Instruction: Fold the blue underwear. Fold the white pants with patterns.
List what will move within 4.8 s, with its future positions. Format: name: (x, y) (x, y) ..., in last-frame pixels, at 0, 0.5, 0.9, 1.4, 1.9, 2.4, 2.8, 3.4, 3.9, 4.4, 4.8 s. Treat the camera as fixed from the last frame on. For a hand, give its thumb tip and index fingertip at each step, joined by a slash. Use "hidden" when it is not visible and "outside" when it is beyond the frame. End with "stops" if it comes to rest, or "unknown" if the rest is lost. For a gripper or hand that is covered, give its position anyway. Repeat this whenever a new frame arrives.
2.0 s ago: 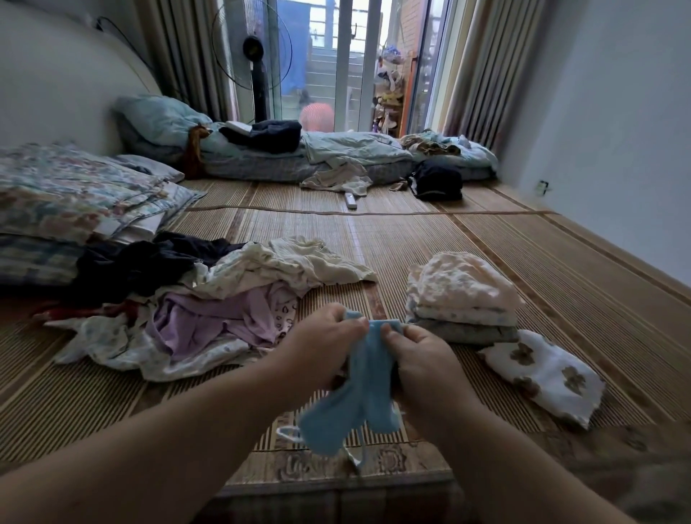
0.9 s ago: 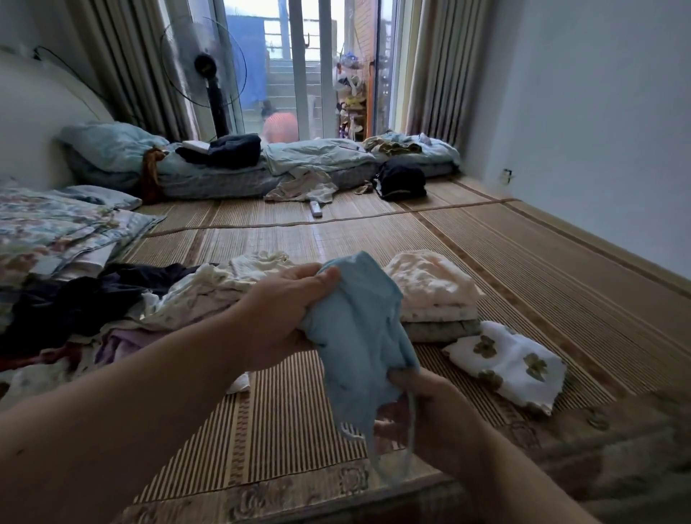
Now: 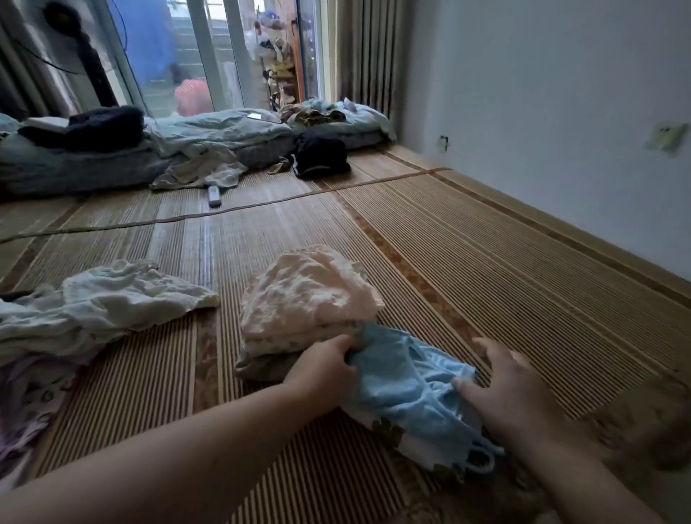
light blue underwear: (412, 389) (451, 384) stops
white pants with floral pattern: (38, 324) (38, 324) (38, 324) (38, 324) outside (20, 339) (101, 376) (143, 503) (210, 480) (164, 479) outside
folded white cloth with brown prints: (399, 438) (459, 447) hidden hidden hidden hidden (442, 452) stops
left hand: (357, 365)/(365, 340) (447, 411)/(434, 384) (244, 395)/(244, 345) outside outside outside outside outside (81, 418)/(102, 424) (17, 412)/outside unknown
right hand: (451, 377)/(471, 335) (480, 392)/(457, 354) (273, 395)/(256, 349) outside outside unknown

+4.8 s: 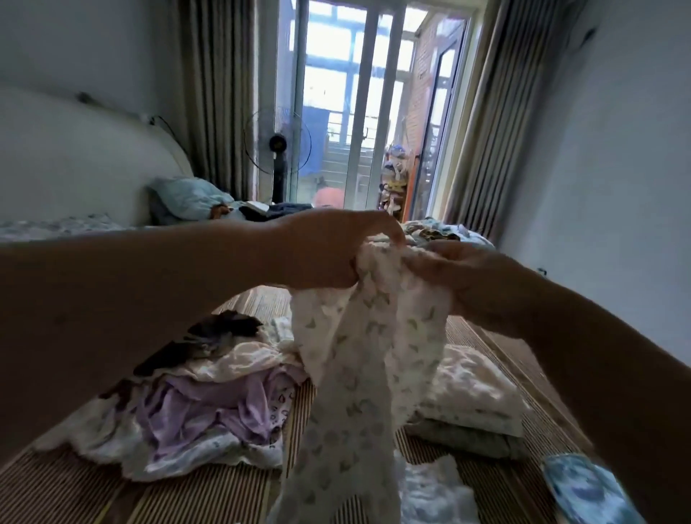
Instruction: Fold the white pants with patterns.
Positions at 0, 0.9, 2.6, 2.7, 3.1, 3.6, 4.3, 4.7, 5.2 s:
white pants with floral pattern: (362, 373) (363, 383) hidden hidden (311, 515) (319, 522) (304, 515) (306, 522) (314, 522)
left hand: (362, 270)/(402, 235) (367, 219)/(370, 228) unknown
right hand: (403, 266)/(394, 276) (366, 219)/(367, 236) unknown

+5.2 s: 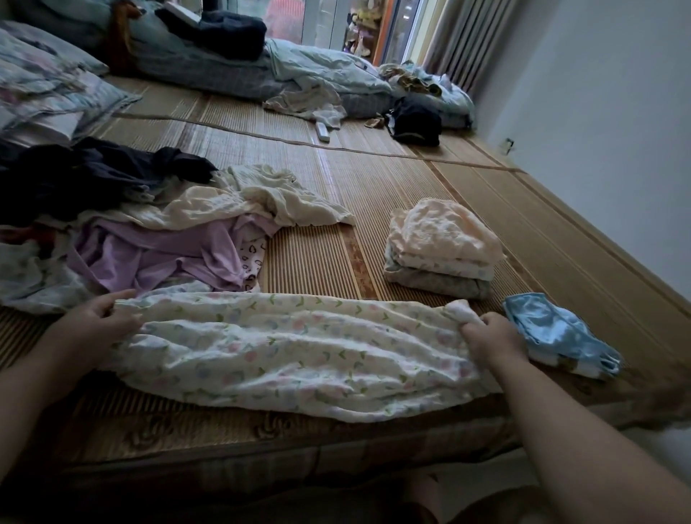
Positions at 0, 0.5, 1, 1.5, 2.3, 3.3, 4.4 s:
white pants with floral pattern: (302, 354) (306, 361) (316, 357) (318, 358) (292, 365) (261, 372) (397, 284)
left hand: (133, 317)/(136, 297) (136, 322)/(138, 295) (192, 334)/(183, 295) (177, 332)/(183, 295) (220, 326)/(230, 324) (236, 372)/(243, 349) (431, 242)/(426, 223)
right hand: (465, 322)/(472, 335) (446, 367)/(480, 372) (403, 298)/(411, 277) (384, 339)/(415, 339) (192, 344)/(206, 351) (290, 369)/(306, 334) (462, 247)/(463, 230)

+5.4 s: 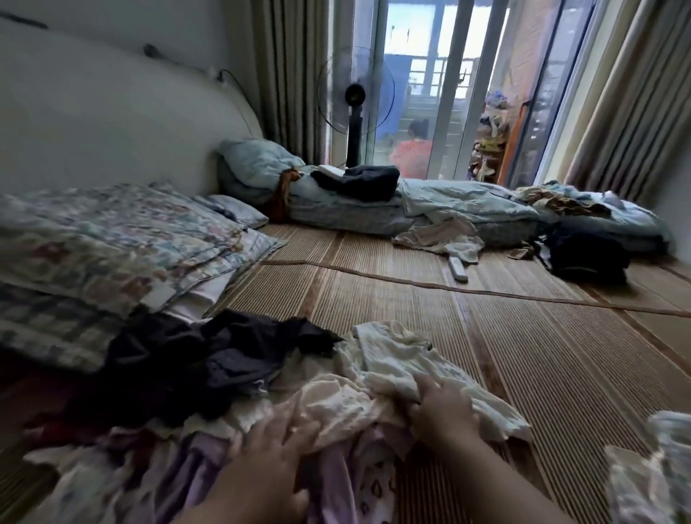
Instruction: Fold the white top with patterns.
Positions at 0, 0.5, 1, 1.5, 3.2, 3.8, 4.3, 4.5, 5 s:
white dotted top: (421, 373) (444, 377) hidden hidden outside outside outside outside outside
left hand: (317, 504)/(320, 412) (368, 488)/(340, 379) unknown
right hand: (409, 401)/(412, 381) (480, 282)/(457, 282) unknown

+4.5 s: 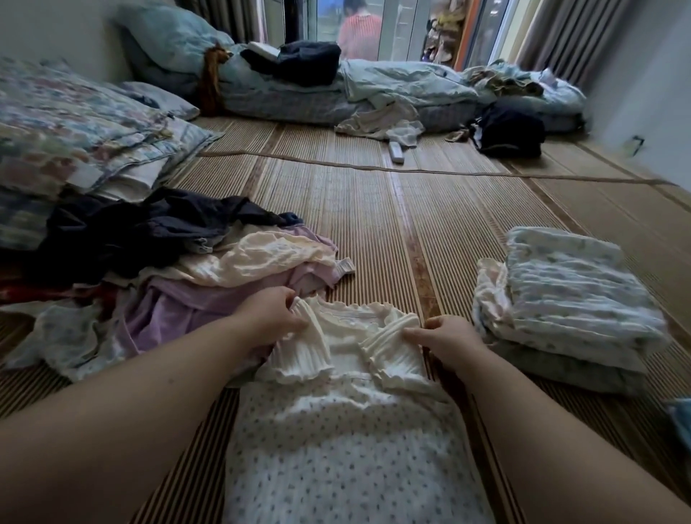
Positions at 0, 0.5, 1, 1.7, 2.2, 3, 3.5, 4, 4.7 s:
white dotted top: (354, 416) (369, 379) (366, 418) (389, 418) (374, 466) (377, 397) (398, 382) (575, 261) (532, 306)
left hand: (307, 326)/(302, 317) (315, 289)/(311, 289) (265, 493)/(286, 467) outside/(383, 479) outside/(347, 518) (373, 377)/(342, 389) (390, 356)/(388, 371) (609, 208)/(607, 224) (585, 270)/(581, 260)
right hand: (399, 332)/(414, 334) (435, 301)/(442, 297) (476, 506)/(447, 485) (402, 488)/(395, 433) outside (414, 408)/(436, 404) (477, 371)/(478, 378) outside/(683, 252) (598, 276)/(591, 270)

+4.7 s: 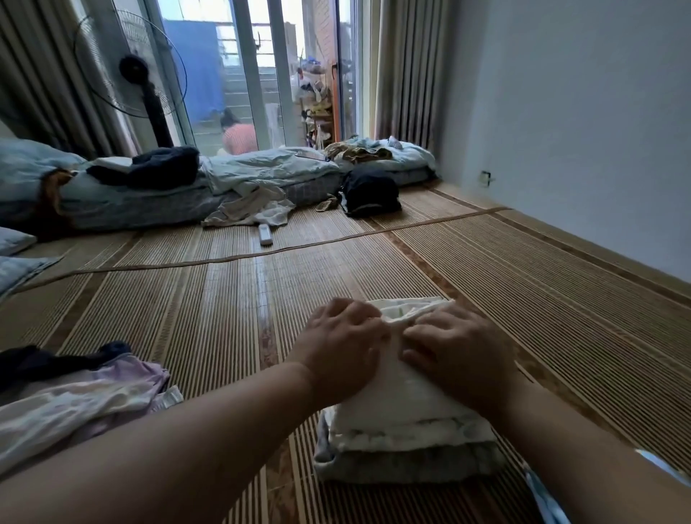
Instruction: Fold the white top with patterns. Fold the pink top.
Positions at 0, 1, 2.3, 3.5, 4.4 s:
white dotted top: (399, 373) (419, 330) stops
pale pink strappy top: (59, 416) (59, 416) outside outside outside
left hand: (387, 345)/(392, 329) outside unknown
right hand: (401, 349)/(405, 337) outside unknown

